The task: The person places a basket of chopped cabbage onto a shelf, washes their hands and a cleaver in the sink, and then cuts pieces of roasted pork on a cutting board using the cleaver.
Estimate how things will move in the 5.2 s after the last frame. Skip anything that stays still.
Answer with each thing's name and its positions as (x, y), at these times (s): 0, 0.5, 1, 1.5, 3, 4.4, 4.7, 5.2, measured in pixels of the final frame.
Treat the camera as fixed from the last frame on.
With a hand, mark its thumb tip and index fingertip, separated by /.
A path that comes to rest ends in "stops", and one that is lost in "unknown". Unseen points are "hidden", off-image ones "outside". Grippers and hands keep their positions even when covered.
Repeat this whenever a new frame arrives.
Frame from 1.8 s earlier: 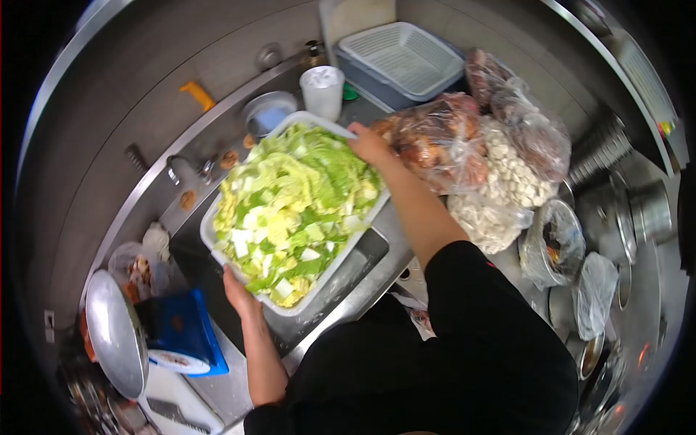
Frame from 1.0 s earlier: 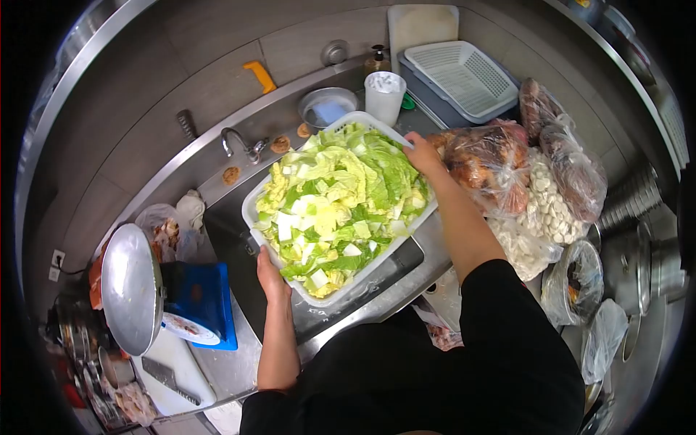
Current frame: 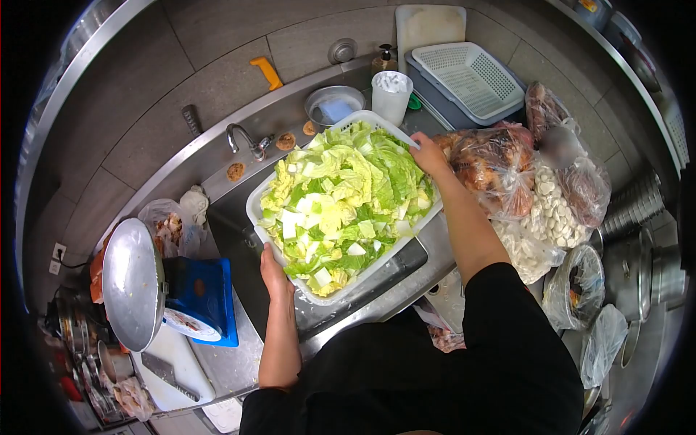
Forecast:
white basket of chopped cabbage: (344, 206) (343, 206) (344, 206) (344, 206) (348, 204) (387, 170) (438, 107) (464, 73)

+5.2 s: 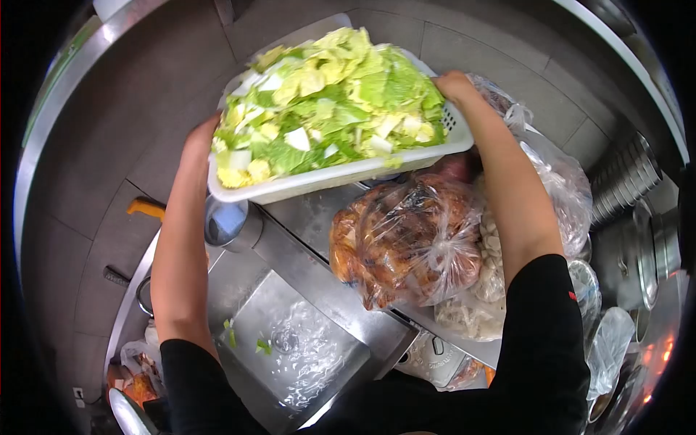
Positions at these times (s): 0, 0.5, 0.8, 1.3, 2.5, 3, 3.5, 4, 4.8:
white basket of chopped cabbage: (337, 117) (374, 105) (372, 102) (374, 101) (368, 96) (379, 103) (378, 106) (378, 99) (294, 163)
left hand: (221, 111)/(235, 116) (286, 79)/(294, 89) (283, 83)/(291, 93) (276, 84)/(278, 88) (276, 69)/(279, 75) (286, 88)/(287, 94) (291, 96)/(284, 105) (283, 143)/(284, 147) outside
right hand: (424, 79)/(437, 82) (461, 89)/(469, 94) (459, 85)/(468, 91) (458, 96)/(463, 98) (443, 94)/(445, 97) (448, 89)/(448, 90) (447, 87)/(447, 90) (452, 84)/(449, 86) (284, 372)/(278, 363)

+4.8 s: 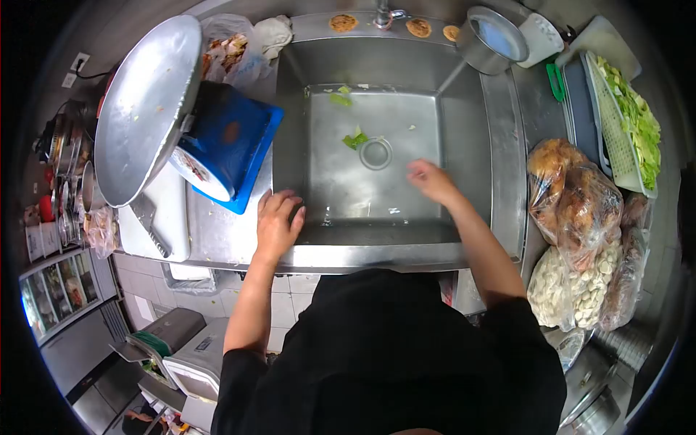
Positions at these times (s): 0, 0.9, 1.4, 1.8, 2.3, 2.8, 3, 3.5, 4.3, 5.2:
small white drain plug: (375, 153) (375, 151) (434, 20) (434, 20) (434, 20) hidden hidden hidden hidden hidden
green cabbage leaf scraps: (355, 139) (355, 139) (355, 139) (355, 139) (357, 171) (347, 149) (249, 233) (226, 391) (239, 395) hidden
left hand: (300, 207)/(298, 201) (294, 205)/(294, 199) (292, 204)/(293, 200) (291, 205)/(292, 201) (292, 204)/(292, 198) (273, 219)/(272, 211) (221, 279)/(235, 267) (213, 395)/(210, 388) (229, 411)/(234, 403) (134, 363)/(141, 364)
right hand: (410, 176)/(408, 163) (381, 147)/(382, 146) (398, 57)/(404, 51) (337, 104)/(340, 102) (342, 158)/(346, 163) (328, 156)/(334, 158) (232, 262)/(236, 262) (218, 408)/(209, 409) (185, 291)/(190, 289) (173, 306)/(182, 306)

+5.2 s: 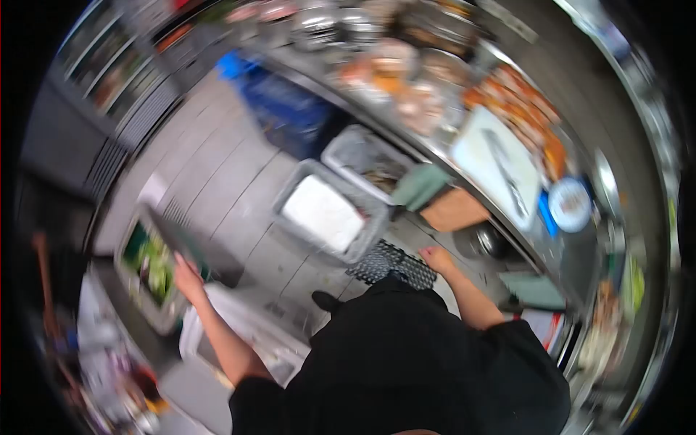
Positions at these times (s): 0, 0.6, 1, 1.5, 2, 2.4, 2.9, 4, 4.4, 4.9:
light green towel: (419, 187) (419, 187) (419, 193) (424, 209) (434, 187) (442, 194) (434, 198) (436, 195) (442, 206) (431, 194)
left hand: (180, 252)/(191, 264) (423, 207)/(411, 195) (422, 203)/(416, 201) (416, 207)/(405, 204) (427, 195)/(436, 204) (440, 191)/(447, 200) (431, 192)/(422, 193) (457, 226)/(456, 224) (434, 181)/(432, 185) (438, 186)/(435, 195)
right hand: (419, 246)/(423, 254) (457, 259)/(455, 249) (453, 234)/(452, 226) (439, 230)/(440, 232) (434, 196)/(427, 208) (455, 190)/(442, 193) (439, 193)/(433, 196) (458, 195)/(454, 191) (453, 196)/(448, 193) (446, 192)/(441, 195)

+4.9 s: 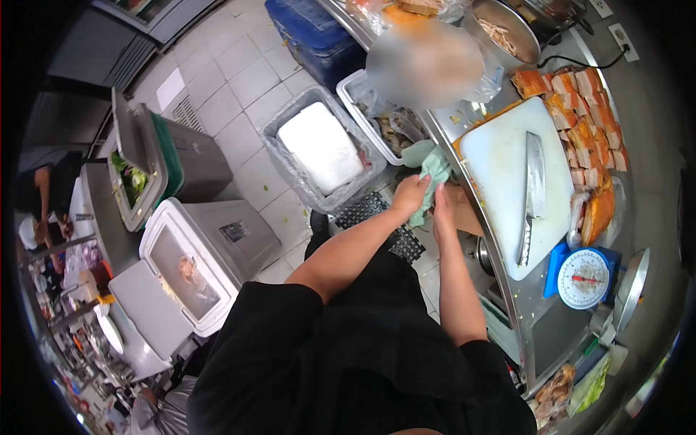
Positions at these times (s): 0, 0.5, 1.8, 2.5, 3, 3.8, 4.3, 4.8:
light green towel: (431, 174) (420, 163) stops
white foam lid: (320, 148) (320, 148) (316, 130) (383, 111) (381, 105) (369, 118) stops
steel cleaver: (533, 187) (533, 187) (533, 187) (533, 187) (533, 187) (533, 187) (533, 185) (542, 232)
left hand: (427, 174)/(422, 182) (329, 193)/(322, 190) (287, 110)/(286, 105) (364, 76)/(362, 70) (371, 107)/(375, 92) (303, 195)/(303, 193) (351, 183)/(349, 182) (397, 198)/(396, 193)
right hand: (438, 185)/(433, 183) (432, 161)/(434, 157) (509, 182)/(520, 181) (493, 161)/(507, 157) (495, 162)/(509, 157) (479, 128)/(488, 123) (547, 247)/(553, 244) (544, 270)/(540, 271)

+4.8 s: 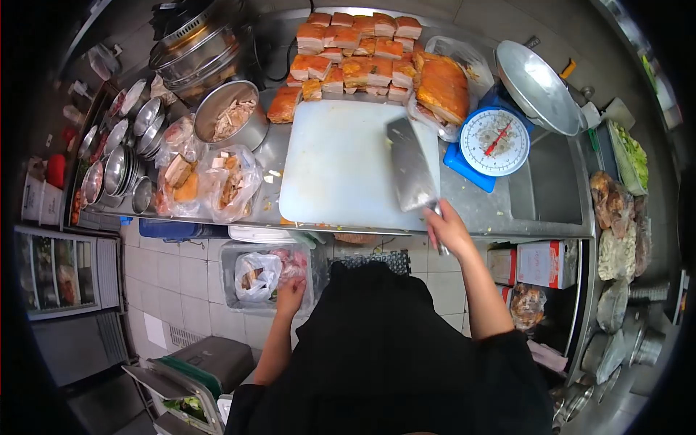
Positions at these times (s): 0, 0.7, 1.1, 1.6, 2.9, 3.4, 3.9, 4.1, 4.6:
steel cleaver: (413, 172) (421, 211) (356, 199) (529, 269) (592, 202) (565, 151) (557, 130) (551, 113) (544, 118)
left hand: (304, 280)/(302, 276) (281, 311)/(278, 311) (294, 288)/(292, 289) (440, 252)/(442, 245) (552, 120)/(555, 106) (548, 104)/(540, 110) (553, 102)/(548, 96) (561, 124)/(556, 111) (557, 132)/(551, 124)
right hand: (424, 210)/(427, 210) (420, 247)/(422, 252) (375, 233)/(377, 230) (522, 306)/(518, 305) (593, 227)/(591, 227) (573, 172)/(571, 172) (563, 138)/(561, 138) (563, 137)/(562, 137) (563, 138)/(560, 133)

